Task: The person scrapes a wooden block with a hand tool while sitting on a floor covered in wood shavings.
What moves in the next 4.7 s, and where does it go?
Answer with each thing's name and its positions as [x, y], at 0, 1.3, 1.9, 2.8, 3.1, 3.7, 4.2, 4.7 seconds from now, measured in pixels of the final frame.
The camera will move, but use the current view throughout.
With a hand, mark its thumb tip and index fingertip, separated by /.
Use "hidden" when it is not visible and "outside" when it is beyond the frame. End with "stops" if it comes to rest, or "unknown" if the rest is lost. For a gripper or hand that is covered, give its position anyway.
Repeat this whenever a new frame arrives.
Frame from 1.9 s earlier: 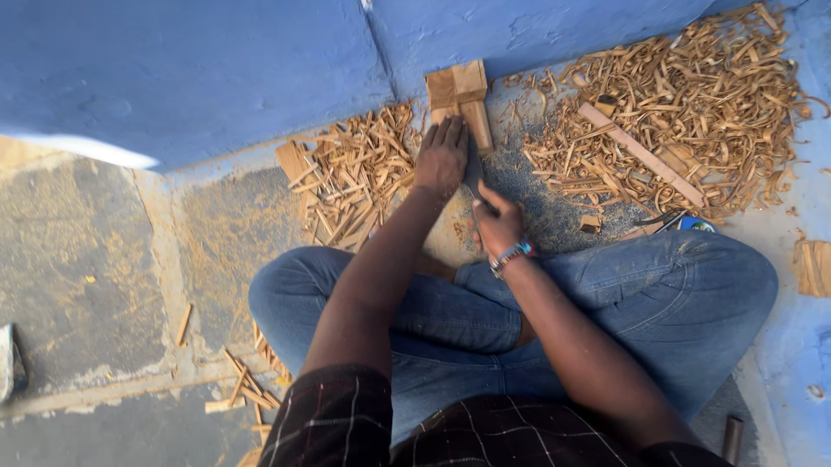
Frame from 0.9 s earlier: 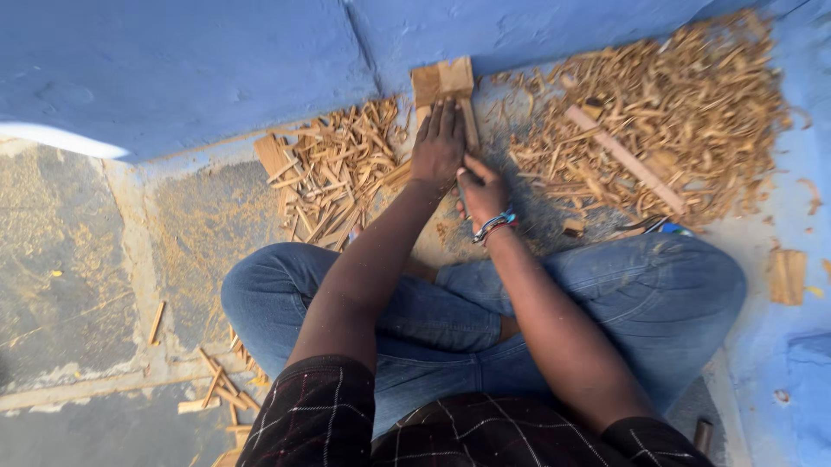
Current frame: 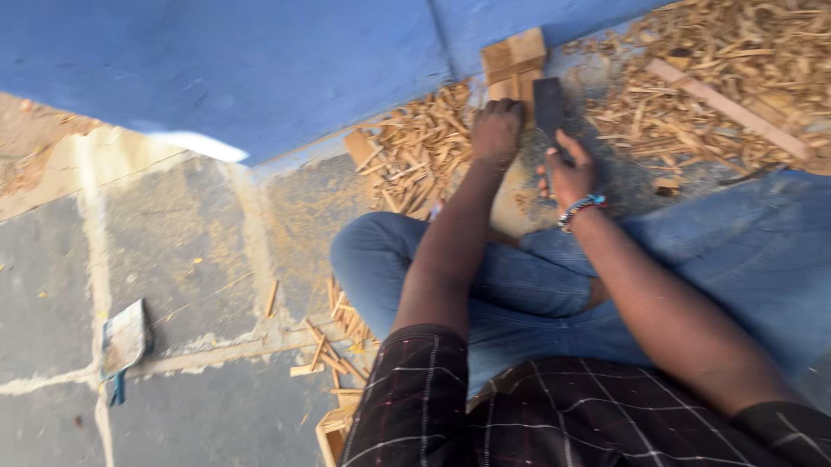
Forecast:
flat dark metal chisel: [552, 126] [536, 147] [533, 146] [523, 152] [523, 145] [527, 125] [597, 78] [549, 127]
left hand: [515, 121]/[521, 109] [510, 112]/[518, 92] [517, 116]/[519, 93] [518, 123]/[521, 90] [517, 115]/[520, 82] [527, 130]/[536, 93] [440, 87]/[418, 83] [515, 121]/[518, 110]
right hand: [548, 150]/[557, 131] [542, 171]/[544, 153] [538, 165]/[539, 148] [527, 158]/[528, 144] [524, 145]/[525, 131] [534, 143]/[531, 134] [589, 128]/[605, 99] [550, 153]/[555, 134]

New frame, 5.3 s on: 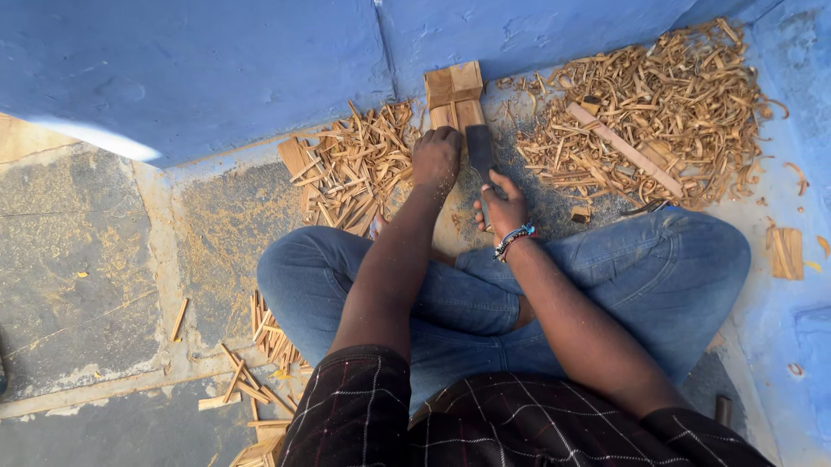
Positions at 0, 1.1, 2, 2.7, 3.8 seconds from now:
flat dark metal chisel: [483, 163] [479, 176] [466, 163] [466, 138] [489, 152]
right hand: [484, 189]/[489, 173] [483, 192]/[483, 176] [474, 178]/[471, 162] [471, 163]/[467, 153] [492, 176]/[496, 162]

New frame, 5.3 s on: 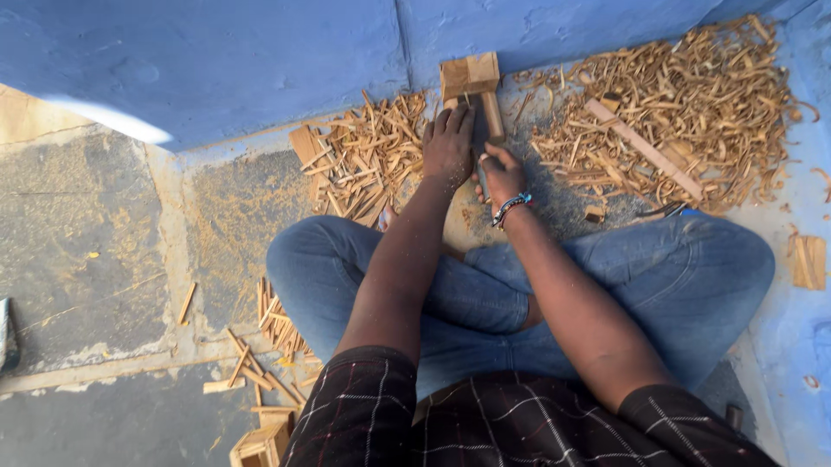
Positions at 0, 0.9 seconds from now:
right hand: [482, 155]/[483, 144] [495, 167]/[495, 157]

